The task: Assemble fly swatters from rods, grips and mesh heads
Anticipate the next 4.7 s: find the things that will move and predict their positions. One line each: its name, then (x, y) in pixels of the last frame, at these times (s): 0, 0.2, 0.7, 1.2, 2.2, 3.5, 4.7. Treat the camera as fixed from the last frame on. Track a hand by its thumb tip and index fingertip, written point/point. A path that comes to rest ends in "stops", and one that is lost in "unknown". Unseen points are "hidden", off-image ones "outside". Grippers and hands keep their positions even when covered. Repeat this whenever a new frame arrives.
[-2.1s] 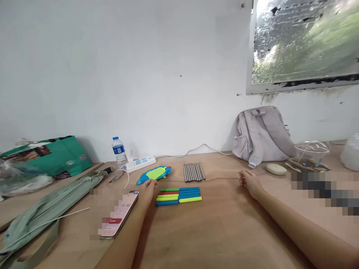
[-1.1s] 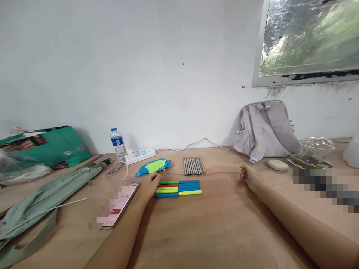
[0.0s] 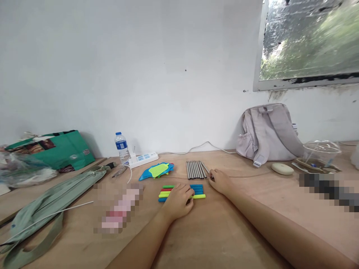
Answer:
metal telescopic rod: (206, 170) (208, 172) (231, 168) (231, 186) (228, 189) hidden (231, 176)
neon yellow handle grip: (197, 197) (199, 198) (200, 196) (199, 189) (203, 195) (211, 206) (241, 168)
left hand: (192, 199)/(194, 199) (193, 201)/(195, 200) (198, 199)/(196, 198) (197, 195)/(196, 193) (202, 200)/(203, 198) (211, 210)/(206, 211) (155, 180)/(160, 170)
right hand: (210, 178)/(210, 178) (211, 178)/(214, 178) (221, 175)/(219, 177) (223, 180)/(215, 186) (211, 186)/(207, 190) (217, 204)/(218, 207) (233, 171)/(230, 178)

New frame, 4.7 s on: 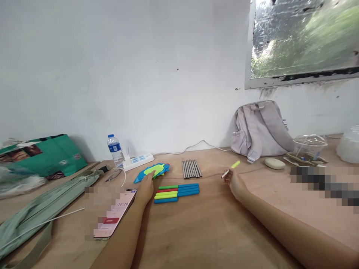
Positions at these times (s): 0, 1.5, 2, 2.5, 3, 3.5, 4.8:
metal telescopic rod: (226, 173) (216, 178) (218, 174) (216, 174) (213, 178) (214, 180) (217, 182)
neon yellow handle grip: (235, 165) (240, 171) (240, 171) (241, 172) (238, 171) (246, 179) (245, 177)
neon yellow mesh swatter head: (154, 170) (190, 193) (195, 191) (195, 192) (190, 193) (185, 195) (184, 195)
left hand: (151, 182)/(155, 171) (178, 179)/(176, 176) (183, 180)/(181, 179) (183, 181)/(181, 181) unknown
right hand: (228, 169)/(225, 176) (220, 175)/(219, 175) (223, 173)/(222, 173) (221, 173)/(220, 172) (216, 178)/(216, 176) (224, 171)/(219, 179) (220, 178)/(220, 183)

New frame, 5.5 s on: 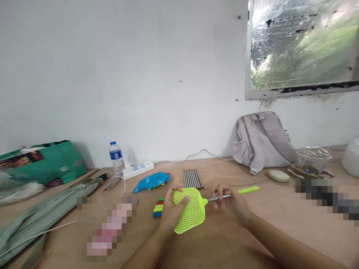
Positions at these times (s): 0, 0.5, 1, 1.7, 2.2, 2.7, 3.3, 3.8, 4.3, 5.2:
metal telescopic rod: (222, 197) (220, 200) (220, 202) (217, 197) (197, 190) (203, 199) (203, 197) (200, 186) (200, 179) (193, 186)
neon yellow handle grip: (248, 190) (249, 195) (248, 198) (250, 199) (221, 190) (238, 203) (238, 200) (250, 186) (266, 180) hidden
neon yellow mesh swatter head: (190, 208) (188, 206) (189, 209) (183, 190) (164, 191) (170, 192) (168, 190) (152, 184) (131, 179) (87, 196)
left hand: (190, 196)/(180, 193) (188, 195)/(180, 190) (189, 197)/(182, 193) (194, 201)/(197, 189) (186, 195)/(189, 191) (191, 200)/(194, 198) (186, 197)/(192, 195) (172, 190)/(175, 188) (160, 183)/(163, 178) (156, 190)/(152, 193)
right hand: (223, 192)/(225, 201) (222, 194)/(223, 203) (223, 195)/(227, 206) (220, 196)/(221, 199) (208, 230)/(204, 226) (209, 203)/(211, 206) (210, 199)/(214, 203) (224, 188)/(227, 192) (237, 180)/(243, 184) (240, 180)/(245, 184)

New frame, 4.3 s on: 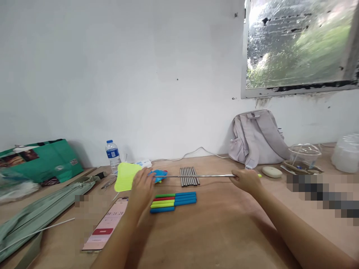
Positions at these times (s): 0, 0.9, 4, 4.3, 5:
metal telescopic rod: (196, 176) (189, 183) (191, 180) (187, 184) (202, 186)
neon yellow handle grip: (259, 176) hidden (240, 176) (224, 182) (229, 183)
neon yellow mesh swatter head: (128, 176) (83, 193) (135, 185) (140, 185) (165, 194)
left hand: (156, 180)/(159, 175) (153, 187)/(148, 190) (133, 183)/(127, 180) (138, 183)/(132, 182) (168, 185)/(163, 180)
right hand: (231, 176)/(237, 180) (235, 176)/(239, 180) (241, 172)/(245, 177) (229, 177)/(232, 186) (233, 188)/(235, 188)

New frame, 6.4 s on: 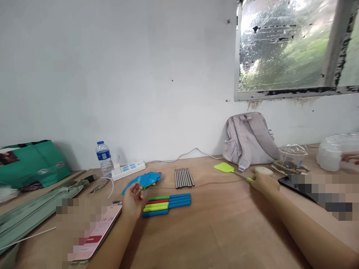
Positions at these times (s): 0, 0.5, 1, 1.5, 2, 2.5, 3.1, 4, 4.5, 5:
neon yellow handle grip: (251, 181) (260, 186) stops
metal telescopic rod: (191, 177) (191, 177) (192, 178) (196, 175) (204, 169) (195, 194) (198, 190) (199, 192) (204, 196) (202, 199)
blue mesh swatter head: (144, 179) (144, 179) (144, 179) (142, 167) (142, 174) (156, 185) (155, 191) (157, 192) (160, 196) (157, 195)
left hand: (136, 185)/(138, 184) (153, 188)/(152, 190) (146, 191)/(148, 186) (138, 194)/(143, 181) (144, 183)/(147, 178) (154, 181)/(151, 180) (157, 181)/(158, 180) (158, 182)/(159, 182) (170, 193)/(160, 179) (169, 195)/(158, 179)
right hand: (251, 181)/(253, 184) (202, 193)/(198, 191) (195, 186)/(193, 187) (199, 180)/(199, 180) (204, 176)/(204, 172) (208, 200)/(206, 201) (209, 197)/(207, 197) (210, 198)/(207, 198) (210, 198)/(209, 200) (208, 201)/(209, 206)

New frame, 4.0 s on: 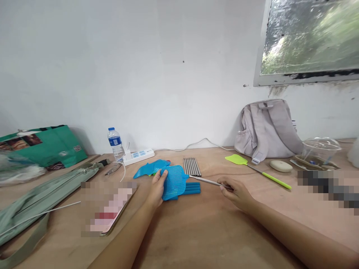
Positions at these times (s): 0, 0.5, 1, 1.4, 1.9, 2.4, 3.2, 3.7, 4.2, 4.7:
metal telescopic rod: (209, 182) (215, 186) (212, 189) (200, 184) (185, 176) (167, 166) (175, 169) (189, 178) (193, 182) (200, 193)
blue mesh swatter head: (174, 182) (178, 184) (177, 184) (168, 170) (138, 169) (118, 179) (131, 178) (144, 187) (147, 188) (158, 194)
blue handle grip: (170, 199) (170, 199) (170, 199) (170, 199) (170, 199) (164, 199) (163, 221) (222, 177) (219, 181) (219, 193)
left hand: (168, 169)/(168, 169) (179, 180)/(169, 167) (179, 182)/(167, 166) (174, 173)/(171, 160) (175, 178)/(177, 175) (160, 170)/(160, 168) (167, 173)/(169, 170) (181, 182)/(182, 179) (186, 186)/(187, 184) (195, 196)/(196, 194)
right hand: (220, 188)/(217, 188) (220, 188)/(219, 190) (218, 191)/(218, 195) (205, 188)/(203, 190) (205, 177)/(201, 184) (174, 205)/(167, 199) (175, 215)/(169, 217) (226, 175)/(222, 176) (224, 171)/(218, 175) (216, 193)/(213, 195)

